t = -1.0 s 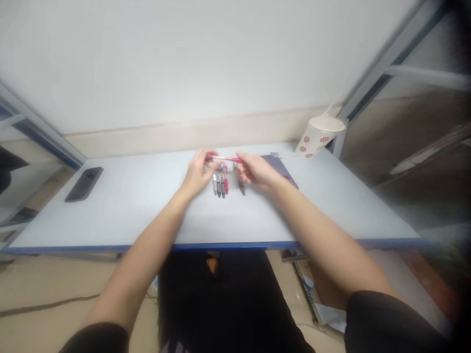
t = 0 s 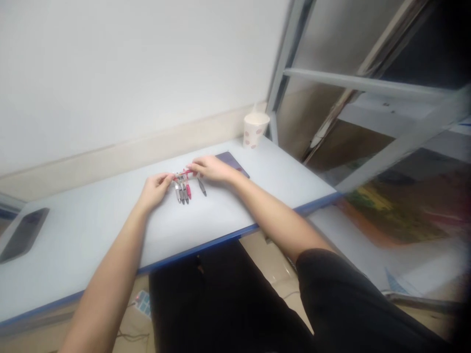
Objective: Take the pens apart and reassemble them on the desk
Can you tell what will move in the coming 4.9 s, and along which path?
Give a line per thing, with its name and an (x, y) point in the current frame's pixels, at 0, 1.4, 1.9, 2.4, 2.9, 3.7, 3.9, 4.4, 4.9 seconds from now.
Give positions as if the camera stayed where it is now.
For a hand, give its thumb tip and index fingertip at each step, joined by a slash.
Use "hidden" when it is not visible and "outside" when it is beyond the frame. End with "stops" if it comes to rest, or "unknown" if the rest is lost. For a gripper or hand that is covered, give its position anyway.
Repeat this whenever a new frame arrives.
red pen: (182, 174) (190, 164) (184, 168) (181, 170) (177, 173) (184, 174) (179, 172) (174, 174) (173, 174)
black pen: (201, 183) (201, 183) (201, 183) (201, 183) (201, 183) (201, 183) (201, 183) (208, 178) (210, 176)
left hand: (176, 175)/(178, 182) (181, 176)/(184, 177) (180, 175)/(184, 177) (176, 171)/(173, 169) (173, 169)/(168, 170) (179, 171)/(173, 168) (173, 168)/(166, 171) (165, 164)/(162, 171) (164, 163)/(161, 171)
right hand: (190, 172)/(194, 174) (200, 146)/(204, 140) (190, 154)/(196, 151) (188, 168)/(194, 169) (187, 168)/(193, 172) (201, 141)/(200, 157) (199, 166)/(202, 169) (210, 174)/(206, 175) (211, 176)/(209, 177)

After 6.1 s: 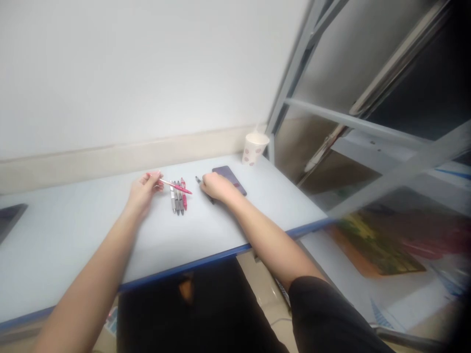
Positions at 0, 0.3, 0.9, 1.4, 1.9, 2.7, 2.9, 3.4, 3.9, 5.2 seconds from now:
red pen: (170, 184) (160, 177) (162, 178) (167, 183) (168, 183) (165, 180) (166, 181) stops
black pen: (205, 190) (203, 191) (202, 191) (212, 190) (215, 187) (216, 181) stops
left hand: (163, 171)/(159, 177) (152, 165)/(148, 173) (153, 166)/(149, 172) (160, 170)/(156, 177) (160, 170)/(157, 176) (158, 168)/(153, 174) (159, 169)/(155, 175) stops
right hand: (206, 185)/(206, 189) (198, 186)/(203, 188) (202, 186)/(203, 189) (211, 188)/(212, 187) (213, 176)/(215, 180) (183, 172)/(196, 190) (177, 178)/(192, 195) (177, 178)/(192, 196) (176, 180)/(190, 196) (171, 185)/(189, 204)

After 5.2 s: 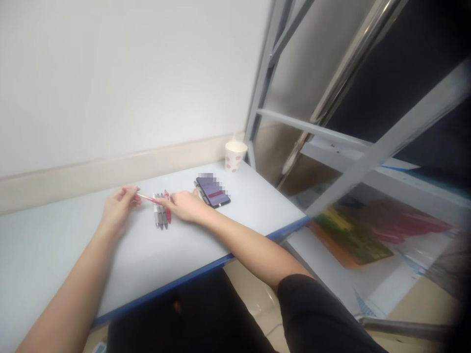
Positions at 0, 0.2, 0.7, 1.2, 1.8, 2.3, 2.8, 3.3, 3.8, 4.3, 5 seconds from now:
red pen: (147, 198) (148, 197) (145, 195) (148, 191) (162, 194) (161, 193) (163, 192) (167, 185) (164, 190) (161, 193) (164, 196)
left hand: (140, 185)/(138, 190) (141, 186)/(138, 190) (137, 184)/(134, 189) (142, 187)/(137, 189) (154, 197)/(152, 212) (152, 196)/(151, 209) (153, 196)/(154, 205) (160, 200)/(159, 201) (159, 197)/(161, 201) (160, 196)/(160, 198) (158, 200)/(158, 201)
right hand: (152, 198)/(173, 216) (156, 194)/(173, 209) (152, 203)/(172, 215) (160, 184)/(171, 199) (174, 192)/(172, 195) (171, 194)/(172, 191) (171, 190)/(174, 188) (175, 171)/(177, 170) (169, 183)/(172, 180) (170, 185)/(178, 192) (169, 186)/(182, 197)

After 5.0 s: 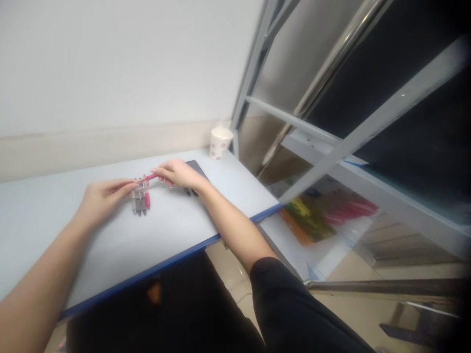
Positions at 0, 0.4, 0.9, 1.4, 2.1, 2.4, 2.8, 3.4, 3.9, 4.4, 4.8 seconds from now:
red pen: (143, 180) (155, 190) (168, 181) (175, 171) (176, 163) (174, 164) (171, 172) (179, 183) (184, 190) stops
red pen: (146, 195) (146, 195) (146, 195) (144, 189) (148, 188) (151, 187) (150, 186) (148, 184) (147, 185) (142, 176) (127, 177)
left hand: (136, 185)/(135, 186) (145, 188)/(147, 187) (149, 186)/(145, 177) (154, 195)/(145, 196) (152, 194)/(146, 197) (152, 195)/(147, 197) (151, 193)/(146, 197) (150, 191)/(144, 198) (150, 190)/(145, 197) (144, 183)/(142, 189) (140, 181)/(134, 182)
right hand: (149, 170)/(163, 182) (155, 187)/(163, 191) (167, 179)/(155, 163) (174, 167)/(174, 154) (176, 153)/(178, 144) (176, 155)/(177, 144) (168, 161)/(168, 151) (167, 166)/(167, 165) (178, 164)/(172, 161) (179, 170)/(175, 164) (180, 165)/(178, 158)

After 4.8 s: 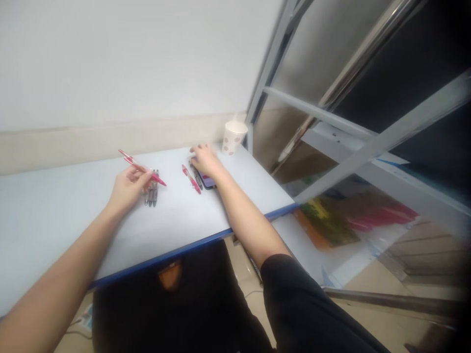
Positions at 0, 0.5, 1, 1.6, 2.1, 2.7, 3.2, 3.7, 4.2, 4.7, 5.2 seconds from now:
red pen: (142, 169) (138, 170) (143, 167) (151, 173) (153, 172) (158, 177) (155, 170) (158, 169) (162, 171) (161, 172) (165, 165)
left hand: (154, 173)/(149, 174) (150, 172)/(147, 173) (136, 166)/(132, 167) (142, 168)/(141, 176) (145, 171)/(143, 184) (148, 176)/(147, 186) (142, 171)/(144, 179) (147, 174)/(153, 183) (155, 173)/(156, 192) (156, 172)/(142, 195) (163, 178)/(161, 182)
right hand: (192, 159)/(190, 153) (167, 154)/(174, 169) (154, 157)/(167, 178) (156, 170)/(165, 177) (158, 171)/(160, 175) (164, 177)/(167, 177) (162, 172)/(162, 175) (164, 166)/(163, 164) (168, 164)/(169, 164) (168, 164)/(174, 164) (175, 154)/(176, 149)

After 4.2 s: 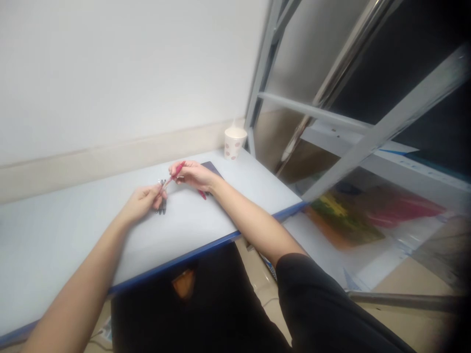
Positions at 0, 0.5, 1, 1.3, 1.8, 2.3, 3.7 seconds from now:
red pen: (169, 180) (168, 181) (172, 175) (168, 174) (169, 171) (172, 169) (159, 181)
left hand: (163, 183)/(165, 200) (163, 182)/(153, 203) (170, 187)/(169, 191) (170, 188)/(165, 190) (170, 189)/(168, 187) (169, 189)/(168, 188) (157, 183)/(152, 182)
right hand: (174, 174)/(174, 174) (174, 174)/(179, 173) (180, 164)/(180, 159) (175, 168)/(172, 163) (170, 160)/(173, 158) (175, 153)/(180, 154) (168, 169)/(179, 182)

